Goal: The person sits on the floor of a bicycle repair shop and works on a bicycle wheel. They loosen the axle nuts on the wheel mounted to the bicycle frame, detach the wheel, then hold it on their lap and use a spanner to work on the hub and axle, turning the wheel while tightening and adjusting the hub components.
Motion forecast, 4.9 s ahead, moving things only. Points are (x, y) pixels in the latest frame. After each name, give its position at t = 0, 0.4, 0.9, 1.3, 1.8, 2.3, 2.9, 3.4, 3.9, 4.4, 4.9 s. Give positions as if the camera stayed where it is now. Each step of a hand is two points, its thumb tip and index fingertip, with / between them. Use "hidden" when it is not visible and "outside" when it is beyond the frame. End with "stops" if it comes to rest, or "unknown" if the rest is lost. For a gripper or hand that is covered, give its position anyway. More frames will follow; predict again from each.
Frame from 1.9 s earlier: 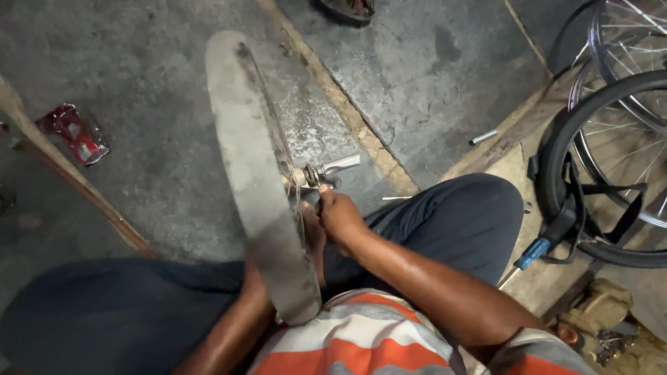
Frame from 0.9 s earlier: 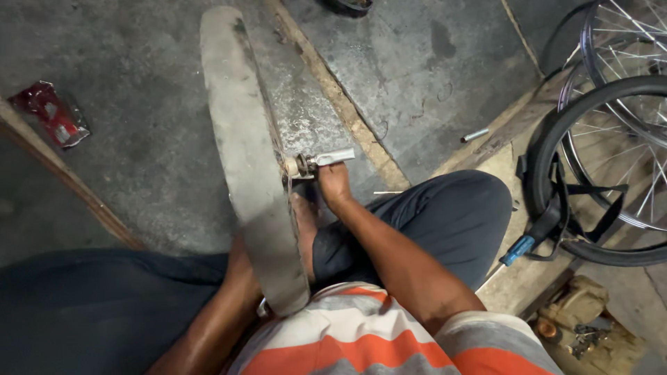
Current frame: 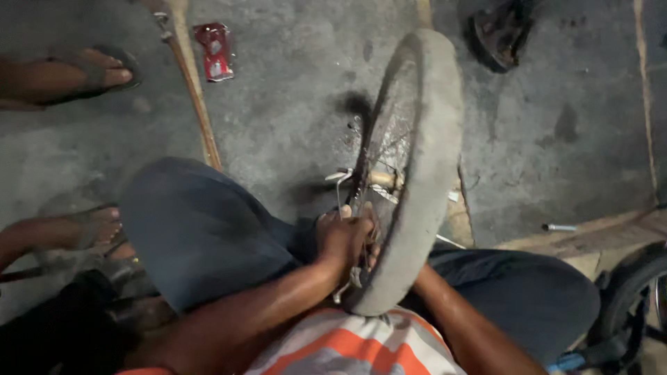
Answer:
bicycle wheel with worn grey tyre: (406, 175) (422, 176) (416, 176) (420, 174) (423, 174) (419, 178) (374, 171) (365, 166) (361, 164) (366, 164) (373, 167)
long silver offset ring spanner: (340, 231) (346, 231) (340, 231) (346, 230) (351, 224) (346, 226) (325, 217) (322, 218) (310, 226) (306, 216) (322, 228)
small dark open-end spanner: (407, 195) (414, 197) hidden hidden hidden hidden (401, 191) (430, 214) (462, 199) (464, 192) (465, 187)
left hand: (372, 211)/(375, 232) (375, 233)/(386, 242) (374, 214)/(373, 226) (375, 222)/(372, 221) (369, 222)/(364, 221) (376, 221)/(371, 229) (360, 238)/(360, 235) (357, 239)/(366, 231) (325, 214)/(332, 213) (318, 216)/(328, 202) (339, 219)/(355, 222)
right hand: (381, 220)/(373, 235) (409, 204)/(402, 215) (394, 212)/(388, 214) (404, 200)/(407, 195) (392, 198)/(395, 194) (401, 206)/(404, 202) (391, 201)/(397, 193) (431, 223)/(431, 211) (439, 197)/(435, 189) (452, 180)/(438, 206) (453, 173)/(441, 201)

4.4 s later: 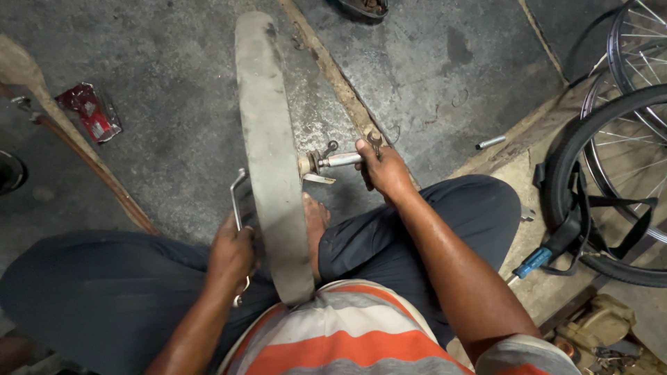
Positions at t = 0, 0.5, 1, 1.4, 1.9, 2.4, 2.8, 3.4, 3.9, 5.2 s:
bicycle wheel with worn grey tyre: (274, 160) (282, 161) (296, 161) (292, 164) (282, 164) (283, 164) (280, 164) (281, 164) (287, 163) (274, 152)
long silver offset ring spanner: (239, 231) (257, 236) (260, 237) (262, 235) (260, 234) (261, 232) (262, 233) (262, 233) (262, 232) (252, 227)
small dark open-end spanner: (375, 148) (375, 143) (346, 192) (326, 173) (321, 175) (321, 171) (322, 173) (323, 174) (330, 185) (377, 138)
left hand: (250, 227)/(257, 210) (268, 221)/(288, 218) (278, 222)/(305, 218) (277, 226)/(288, 231) (296, 242)/(297, 239) (304, 242)/(303, 234) (311, 239)/(308, 241) (304, 239)/(304, 234) (285, 226)/(301, 225) (273, 209)/(292, 214)
right hand: (359, 141)/(361, 170) (358, 135)/(362, 164) (342, 199)/(349, 206) (327, 187)/(330, 190) (320, 181)/(324, 181) (319, 183)/(322, 178) (311, 193)/(326, 177) (316, 192)/(329, 179) (332, 190)/(336, 183) (357, 139)/(357, 142)

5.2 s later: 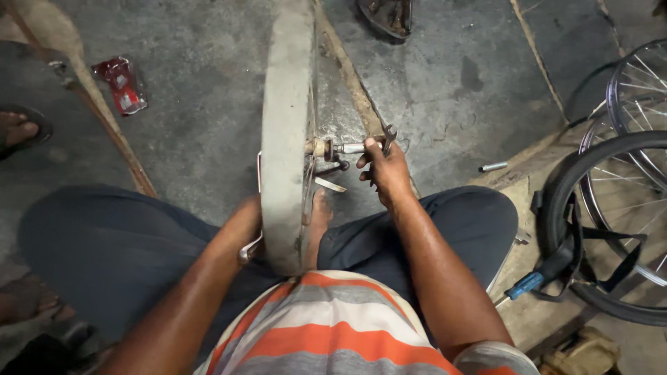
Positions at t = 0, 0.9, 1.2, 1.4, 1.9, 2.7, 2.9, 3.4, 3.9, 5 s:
bicycle wheel with worn grey tyre: (290, 141) (295, 144) (294, 143) (293, 142) (284, 143) (291, 143) (290, 143) (293, 135) (295, 125) (299, 124)
long silver offset ring spanner: (258, 208) (246, 197) (226, 160) (190, 156) (227, 136) (247, 134) (247, 130) (252, 116) (251, 81) (254, 76)
small dark open-end spanner: (388, 142) (391, 141) (388, 140) (389, 142) (384, 140) (395, 134) (392, 137) (383, 147) (440, 125) (387, 126)
left hand: (281, 193)/(298, 202) (260, 182)/(270, 188) (239, 160)/(244, 160) (236, 159)/(239, 141) (278, 165)/(269, 143) (290, 162)/(277, 137) (290, 159)/(279, 136) (291, 146)/(281, 129) (294, 119)/(285, 106) (299, 111)/(292, 98)
right hand: (369, 140)/(368, 143) (373, 136)/(369, 142) (372, 136)/(368, 146) (372, 134)/(368, 153) (371, 136)/(367, 156) (373, 142)/(372, 138) (374, 136)/(373, 139) (374, 142)/(371, 137) (418, 130)/(412, 113) (366, 141)/(368, 127)

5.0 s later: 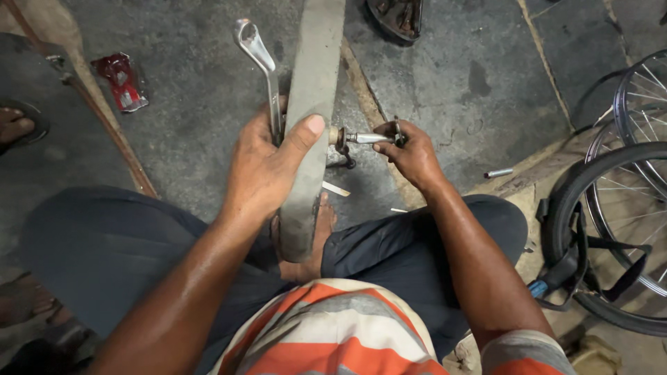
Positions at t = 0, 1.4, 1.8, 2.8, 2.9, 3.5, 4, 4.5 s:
bicycle wheel with worn grey tyre: (311, 130) (342, 117) (347, 104) (363, 78) (371, 82) (387, 91) (368, 113) (384, 117)
long silver offset ring spanner: (271, 83) (260, 130) (272, 134) (287, 108) (295, 112) (311, 138) (329, 179) (293, 144)
small dark open-end spanner: (397, 132) (411, 128) (413, 125) (416, 115) (419, 119) (427, 128) (422, 125) hidden
left hand: (318, 121)/(309, 106) (259, 143)/(252, 124) (266, 150)/(262, 137) (285, 121)/(288, 100) (295, 123)/(298, 106) (317, 143)/(308, 129) (342, 180)/(336, 179) (316, 173)/(286, 144)
right hand: (375, 147)/(378, 133) (389, 141)/(387, 130) (393, 136)/(390, 126) (398, 119)/(396, 114) (401, 122)/(399, 119) (405, 127)/(405, 127) (402, 130)/(400, 123) (412, 132)/(406, 126)

